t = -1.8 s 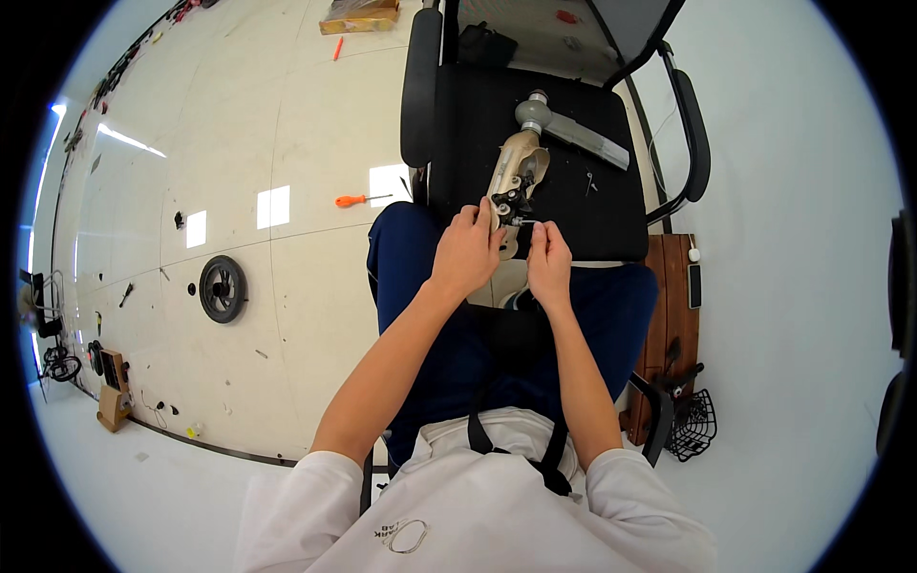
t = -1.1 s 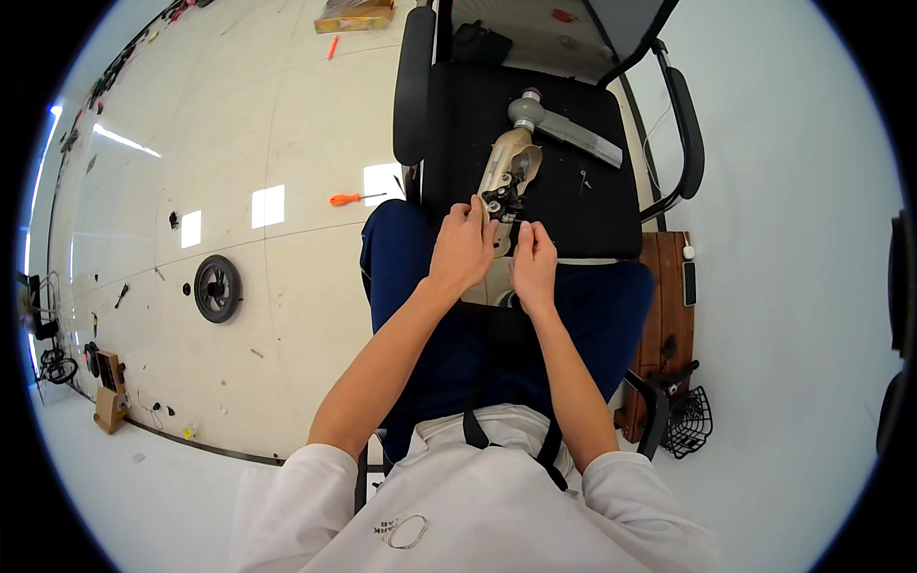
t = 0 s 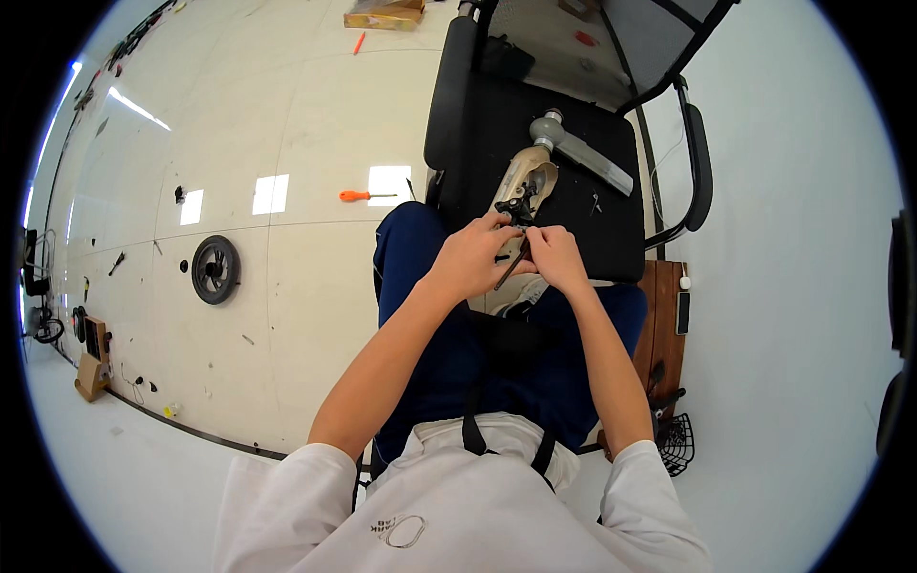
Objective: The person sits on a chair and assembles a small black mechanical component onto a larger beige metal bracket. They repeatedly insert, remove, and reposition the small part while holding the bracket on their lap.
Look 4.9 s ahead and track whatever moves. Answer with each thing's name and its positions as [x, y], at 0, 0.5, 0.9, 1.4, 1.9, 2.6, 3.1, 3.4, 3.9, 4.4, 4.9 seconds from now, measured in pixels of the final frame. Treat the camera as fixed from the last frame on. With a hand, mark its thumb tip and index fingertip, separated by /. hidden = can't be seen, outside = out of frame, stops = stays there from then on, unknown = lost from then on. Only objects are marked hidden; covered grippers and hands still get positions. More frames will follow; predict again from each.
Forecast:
black hex key: [512, 266] [530, 236] [545, 210] [541, 248] [522, 237] [538, 269] [560, 215] [552, 247] [528, 237] [566, 227] [551, 248]
left hand: [530, 269]/[517, 234] [509, 248]/[510, 231] [503, 235]/[484, 210] [502, 235]/[483, 226] [508, 238]/[488, 229] [514, 240]/[492, 232] [521, 242]/[497, 235] [517, 241]/[493, 237] [519, 242]/[497, 233] [526, 249]/[503, 241] [516, 244]/[493, 224]
right hand: [530, 229]/[530, 243] [496, 251]/[490, 237] [548, 162]/[549, 165] [547, 266]/[542, 273] [506, 249]/[523, 248] [522, 306]/[519, 314] [563, 170]/[571, 177] [559, 255]/[550, 269] [523, 238]/[540, 253] [575, 181]/[573, 196] [564, 228]/[553, 246]

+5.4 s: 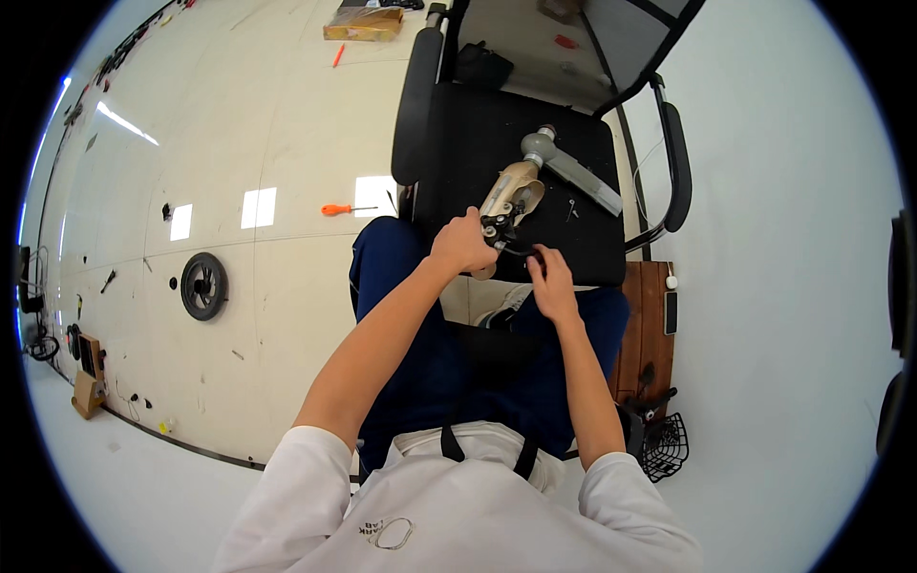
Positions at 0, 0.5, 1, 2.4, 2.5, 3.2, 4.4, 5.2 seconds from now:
black hex key: [523, 254] [513, 276] [517, 267] [471, 283] [474, 284] hidden [508, 192] [508, 192]
left hand: [486, 254]/[470, 231] [482, 251]/[469, 237] [482, 238]/[469, 222] [492, 249]/[484, 203] [497, 250]/[484, 206] [486, 238]/[482, 201] [456, 281]/[450, 285] [499, 278]/[494, 269]
right hand: [535, 256]/[536, 249] [504, 290]/[502, 309] [503, 273]/[491, 305] [480, 289]/[487, 278] [480, 286]/[486, 274] [496, 208]/[495, 195] [517, 301]/[508, 302] [555, 214]/[558, 220]

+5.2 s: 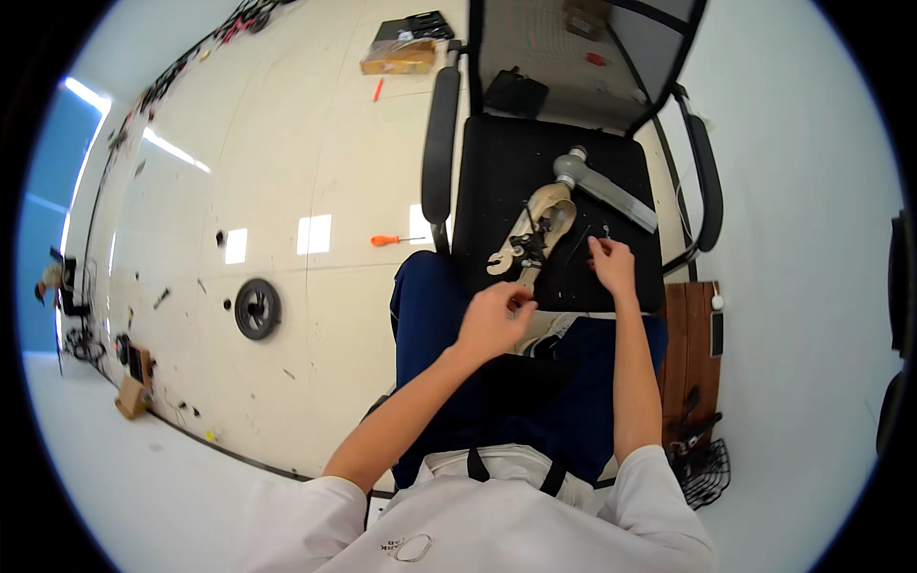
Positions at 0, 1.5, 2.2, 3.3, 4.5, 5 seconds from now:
black hex key: [532, 221] [532, 221] [532, 221] [538, 210] [562, 261] [557, 250]
thin black hex key: [579, 245] [567, 321] [569, 241] hidden [573, 235] [573, 235]
left hand: [531, 305]/[527, 297] [550, 303]/[552, 301] [524, 277]/[515, 264] [524, 266]/[503, 238] [544, 273]/[504, 245] [536, 273]/[498, 242]
right hand: [590, 239]/[595, 244] [566, 334]/[569, 332] [569, 229]/[562, 233] [554, 234]/[547, 223] [552, 254]/[549, 265] [538, 259]/[539, 267]

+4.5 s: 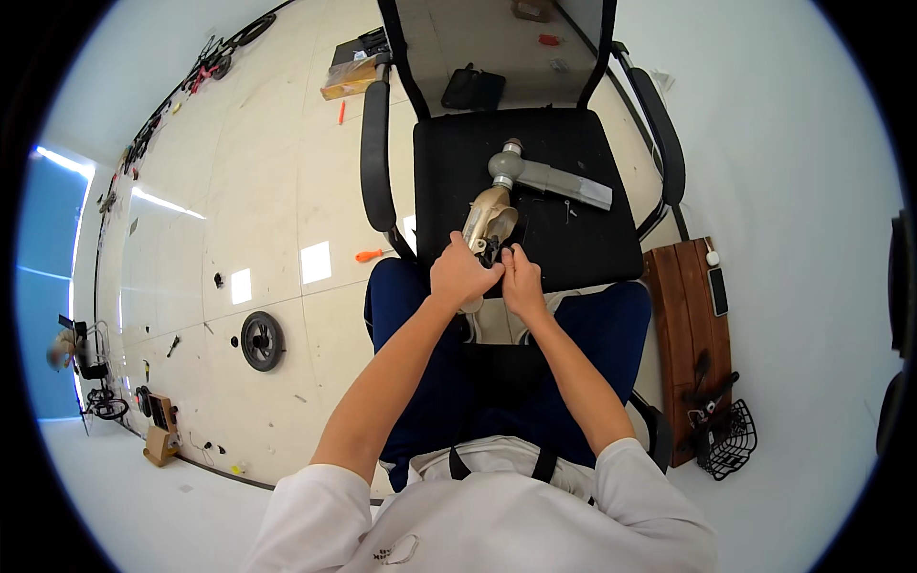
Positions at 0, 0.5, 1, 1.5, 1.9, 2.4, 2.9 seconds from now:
left hand: [500, 267]/[460, 247] [493, 268]/[455, 245] [486, 272]/[457, 248] [488, 269]/[458, 249] [494, 265]/[459, 242] [487, 247]/[457, 241] [508, 257]/[470, 251]
right hand: [505, 247]/[507, 258] [492, 254]/[496, 261] [499, 259]/[508, 274] [491, 247]/[497, 267] [502, 240]/[506, 260] [508, 249]/[508, 261] [523, 253]/[507, 278]

